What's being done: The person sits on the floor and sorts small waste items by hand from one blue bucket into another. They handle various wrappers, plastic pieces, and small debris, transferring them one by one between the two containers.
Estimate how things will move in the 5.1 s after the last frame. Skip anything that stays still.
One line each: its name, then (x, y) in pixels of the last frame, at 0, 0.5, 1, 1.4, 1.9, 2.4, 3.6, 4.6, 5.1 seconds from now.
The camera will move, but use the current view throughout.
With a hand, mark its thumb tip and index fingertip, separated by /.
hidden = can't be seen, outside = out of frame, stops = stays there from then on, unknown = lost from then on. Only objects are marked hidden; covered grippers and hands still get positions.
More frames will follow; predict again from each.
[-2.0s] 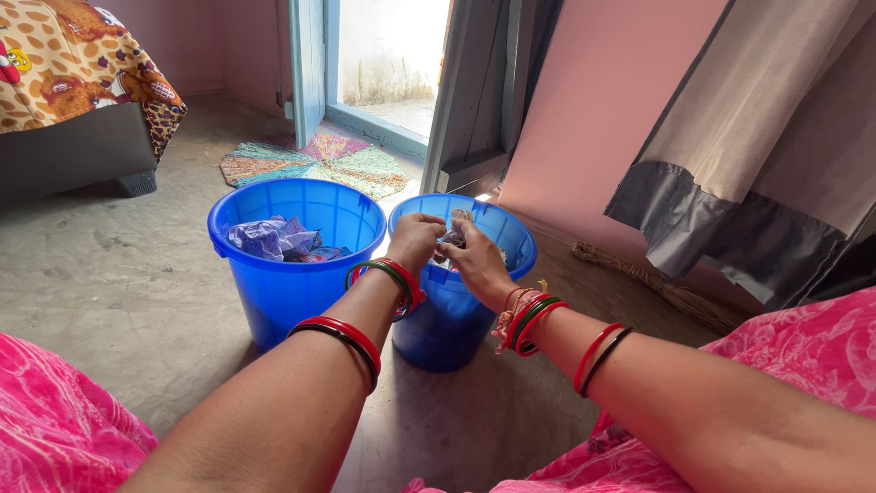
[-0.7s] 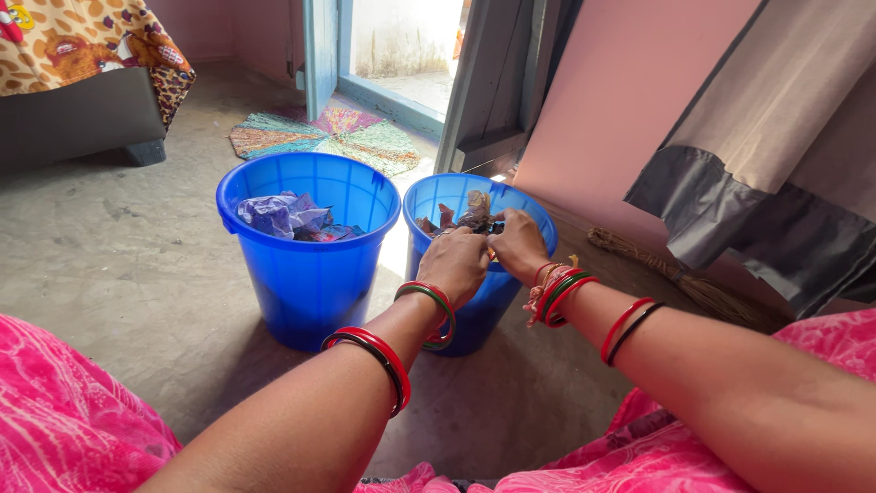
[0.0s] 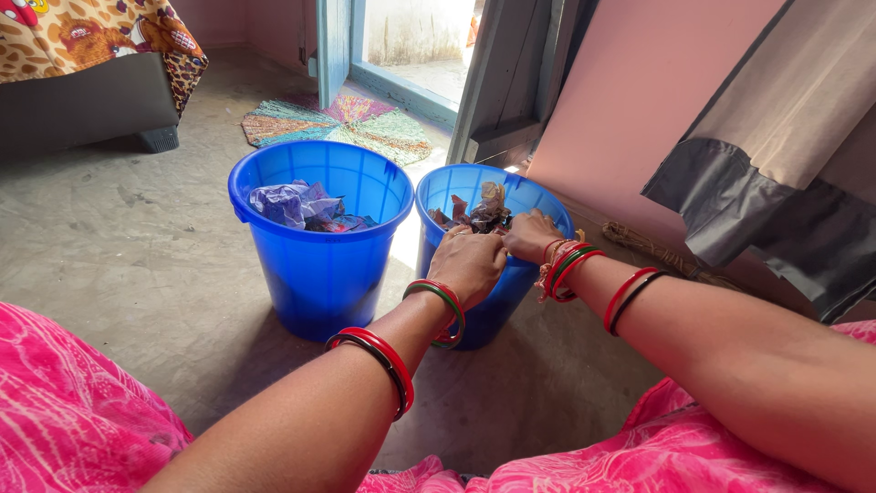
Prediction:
left hand: (502, 248)/(496, 262) (505, 248)/(498, 261) (505, 249)/(504, 258) (506, 251)/(502, 260) (508, 251)/(501, 260) (507, 249)/(502, 259) (494, 251)/(491, 259) (480, 229)/(492, 211) (481, 228)/(477, 202)
right hand: (494, 237)/(517, 234) (497, 244)/(506, 230) (501, 243)/(516, 237) (504, 250)/(520, 238) (506, 251)/(522, 240) (504, 236)/(522, 234) (520, 198)/(511, 202) (516, 197)/(510, 200) (512, 196)/(504, 199)

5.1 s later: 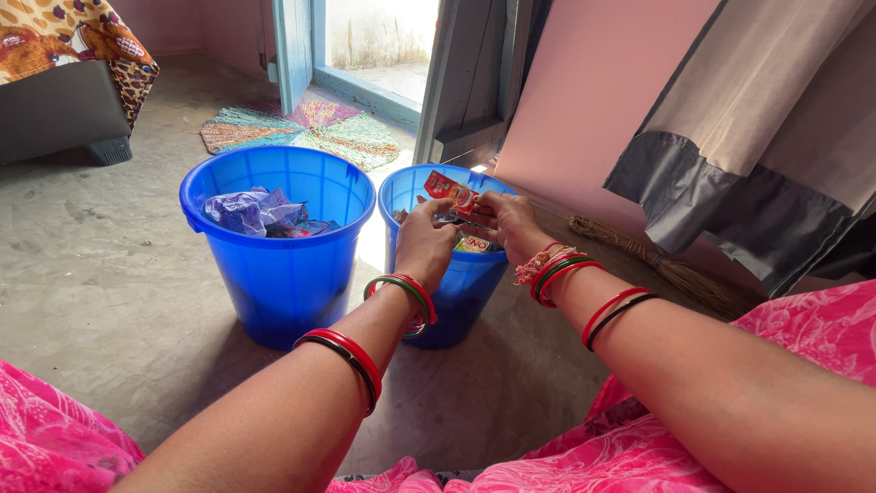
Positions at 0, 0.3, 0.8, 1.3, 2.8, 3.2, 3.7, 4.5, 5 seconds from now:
red sachet wrapper: (453, 193) (453, 186) (450, 184) (447, 187) (434, 185) (431, 185) (403, 172) (348, 181) (340, 180)
left hand: (450, 229)/(445, 203) (455, 224)/(452, 197) (447, 228)/(450, 195) (436, 224)/(430, 204) (427, 208)/(426, 210) (425, 209)/(423, 210) (400, 197)/(403, 201) (354, 204)/(354, 202) (342, 195)/(342, 203)
right hand: (480, 196)/(473, 199) (479, 197)/(469, 202) (477, 196)/(472, 201) (470, 200)/(463, 205) (451, 211)/(444, 219) (447, 212)/(440, 219) (426, 199)/(421, 202) (397, 246)/(395, 213) (405, 243)/(394, 210)

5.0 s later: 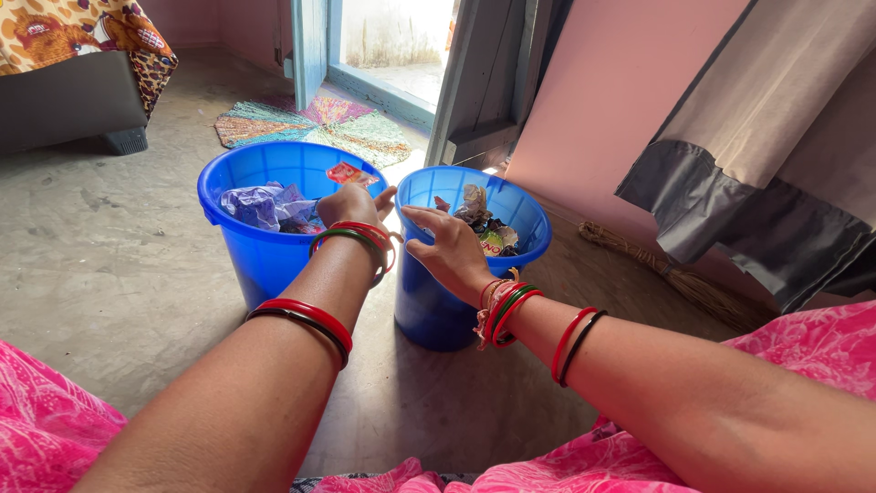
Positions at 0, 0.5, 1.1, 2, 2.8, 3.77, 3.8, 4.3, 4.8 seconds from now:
green ENO sachet: (490, 246) (490, 246) hidden hidden hidden hidden hidden hidden (471, 217)
left hand: (353, 191)/(352, 199) (355, 191)/(350, 202) (421, 185)/(410, 190) (455, 230)/(461, 223) (477, 236)/(457, 260) stops
right hand: (414, 241)/(405, 208) (414, 241)/(405, 208) (430, 205)/(429, 199) (470, 207)/(456, 195) (473, 236)/(482, 231) (470, 241)/(492, 243) (471, 240)/(492, 241) (478, 232)/(495, 215) (480, 227)/(485, 224)

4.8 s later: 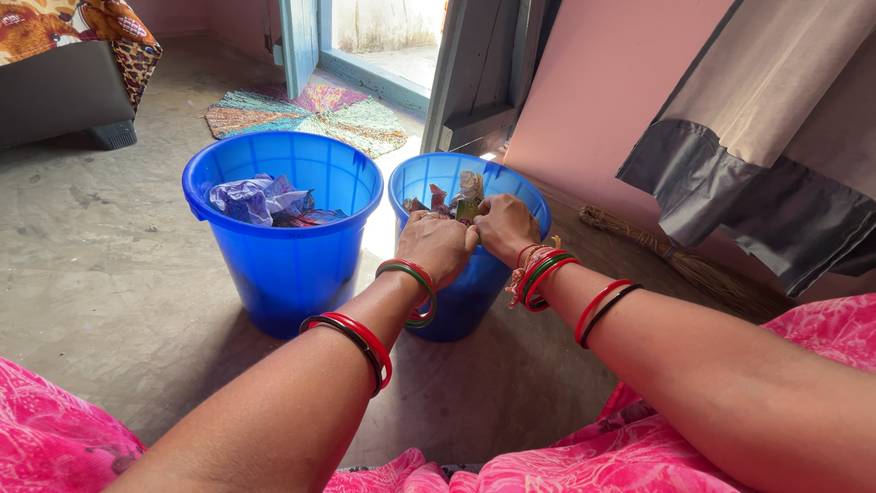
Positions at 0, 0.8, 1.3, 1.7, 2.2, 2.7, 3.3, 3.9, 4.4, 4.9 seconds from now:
green ENO sachet: (467, 208) (474, 194) (476, 193) (475, 194) (463, 178) (456, 176) (453, 173) (455, 173) (446, 171) (428, 165)
left hand: (471, 231)/(455, 251) (475, 227)/(456, 211) (462, 227)/(457, 207) (447, 215)/(456, 211) (437, 207)/(454, 199) (442, 211)/(443, 191) (452, 216)/(445, 193) (445, 224)/(443, 191) (451, 223)/(439, 197) (439, 211)/(424, 186)
right hand: (476, 218)/(481, 215) (486, 198)/(491, 188) (487, 195)/(491, 186) (484, 195)/(492, 187) (471, 200)/(477, 186) (474, 200)/(470, 194) (468, 209)/(473, 201) (466, 214)/(482, 201) (460, 212)/(472, 200) (449, 204)/(449, 178)

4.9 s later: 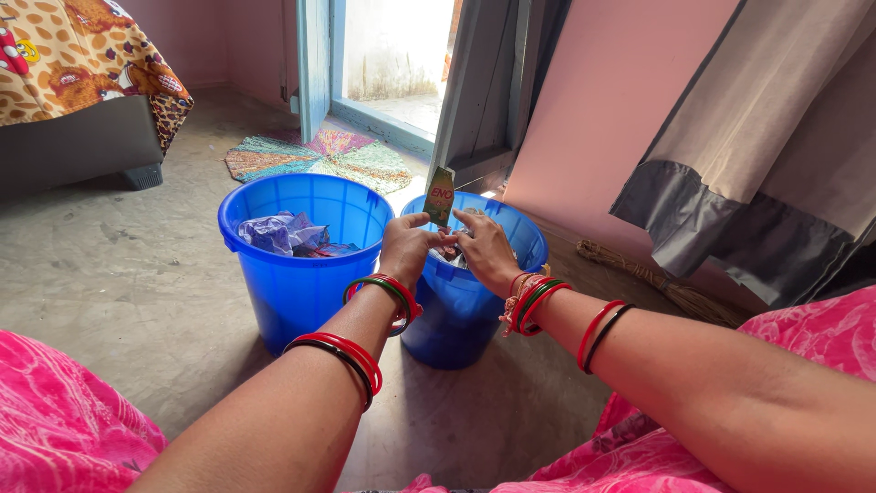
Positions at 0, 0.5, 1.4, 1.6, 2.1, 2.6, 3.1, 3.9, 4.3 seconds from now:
green ENO sachet: (439, 196) (429, 190) (368, 204) (368, 203) hidden hidden hidden hidden hidden
left hand: (450, 238)/(435, 215) (434, 229)/(422, 208) (395, 229)/(394, 229) (393, 229)/(392, 224) (391, 231)/(357, 222) (411, 228)/(391, 210) (430, 235)/(413, 220) (469, 255)/(473, 246) (472, 270)/(469, 270)
right hand: (458, 231)/(458, 207) (441, 247)/(446, 204) (410, 253)/(415, 204) (404, 259)/(401, 212) (403, 260)/(400, 214) (415, 256)/(413, 221) (430, 240)/(424, 234) (469, 234)/(471, 215) (460, 250)/(472, 219)

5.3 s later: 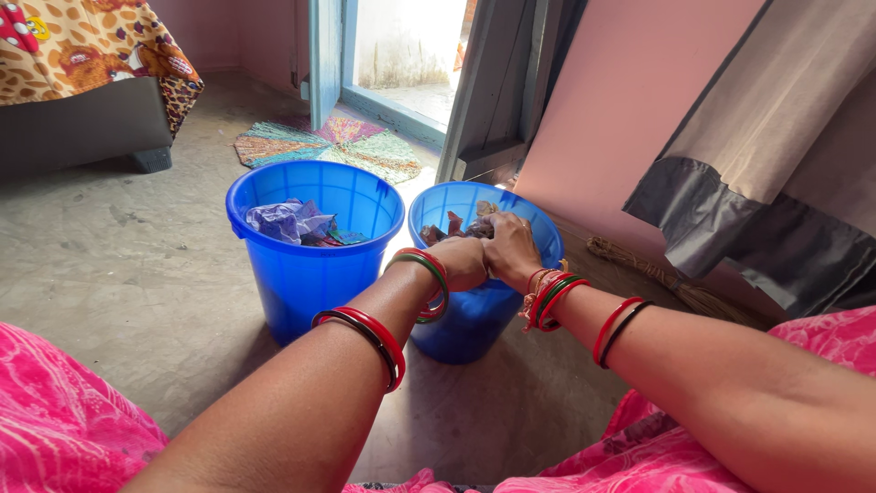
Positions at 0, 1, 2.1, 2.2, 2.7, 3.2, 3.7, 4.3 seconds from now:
left hand: (479, 273)/(475, 275) (501, 294)/(477, 298) (500, 281)/(491, 249) (496, 279)/(483, 230) (489, 280)/(489, 217) (491, 277)/(485, 221) (484, 269)/(479, 227) (484, 257)/(478, 223)
right hand: (479, 238)/(487, 218) (483, 239)/(489, 217) (526, 209)/(519, 210) (524, 210)/(516, 209) (507, 219)/(508, 211) (497, 219)/(497, 213) (508, 213)/(509, 209) (514, 211)/(511, 210)

